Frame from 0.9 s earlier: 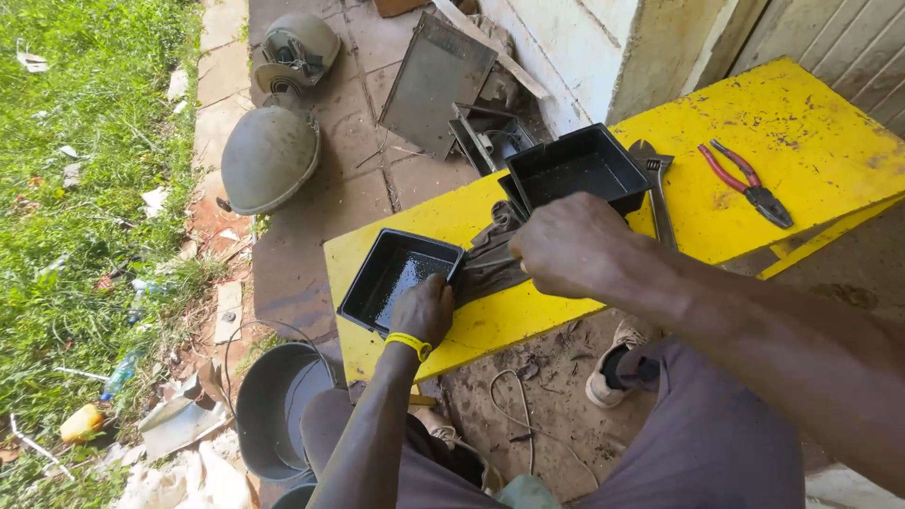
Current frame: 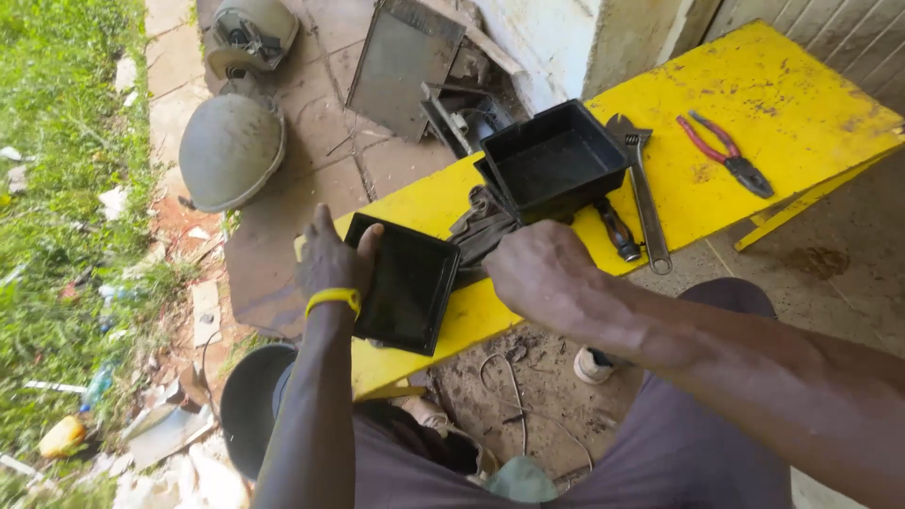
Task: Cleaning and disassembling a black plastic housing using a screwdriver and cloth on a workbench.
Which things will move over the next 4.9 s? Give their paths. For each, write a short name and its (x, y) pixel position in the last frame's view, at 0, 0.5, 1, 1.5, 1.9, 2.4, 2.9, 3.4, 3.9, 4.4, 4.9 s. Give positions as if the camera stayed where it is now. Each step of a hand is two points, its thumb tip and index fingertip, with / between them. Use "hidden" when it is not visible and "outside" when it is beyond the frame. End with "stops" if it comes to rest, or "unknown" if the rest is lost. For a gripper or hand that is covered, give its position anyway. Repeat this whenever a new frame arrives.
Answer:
black plastic tray (inner): (400, 284) (386, 297) (384, 293) (372, 296) (392, 265) (403, 261) (409, 256) (412, 258) (419, 274) (404, 246) (369, 221)
black plastic tray (outer): hidden hidden hidden (416, 305) (441, 257) (450, 255) hidden hidden hidden (435, 267) (435, 267)
long screwdriver with dark handle: (509, 289) (511, 303) (502, 275) (505, 299) (462, 313) (499, 238) (496, 262) (576, 274) (570, 281) (565, 287) (549, 262)
left hand: (377, 236)/(337, 226) (367, 249)/(350, 269) (362, 251)/(352, 272) (363, 248)/(350, 269) (381, 248)/(369, 268) (373, 244)/(364, 261) (373, 251)/(365, 269) (362, 243)/(357, 259) (383, 247)/(372, 268) (376, 237)/(368, 257) (320, 218)/(329, 248)
right hand: (513, 286)/(531, 294) (543, 312)/(526, 298) (516, 288)/(520, 286) (519, 299)/(536, 316) (482, 322)/(504, 339) (509, 292)/(520, 309) (517, 290)/(518, 284) (616, 305)/(596, 268) (537, 299)/(541, 295) (599, 295)/(589, 291) (574, 291)/(572, 262)

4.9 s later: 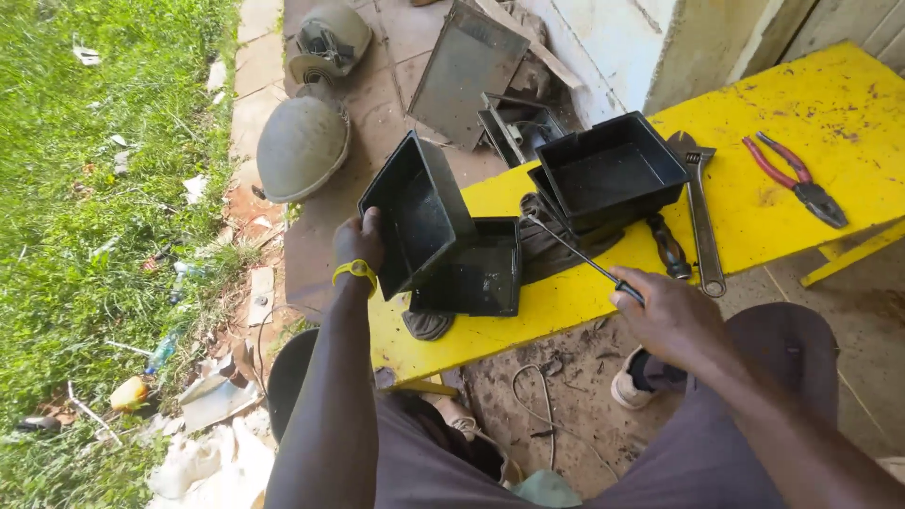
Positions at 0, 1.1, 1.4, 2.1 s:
black plastic tray (inner): (416, 212) (143, 382) (169, 439) outside
black plastic tray (outer): (474, 271) (474, 271) (474, 271) (457, 254)
long screwdriver with dark handle: (588, 262) (568, 260) stops
left hand: (372, 206)/(377, 235) (171, 416)/(175, 425) (185, 476)/(190, 483) outside
right hand: (612, 291)/(611, 264) (806, 299)/(802, 278) (894, 313)/(882, 280) (477, 285)/(479, 271)

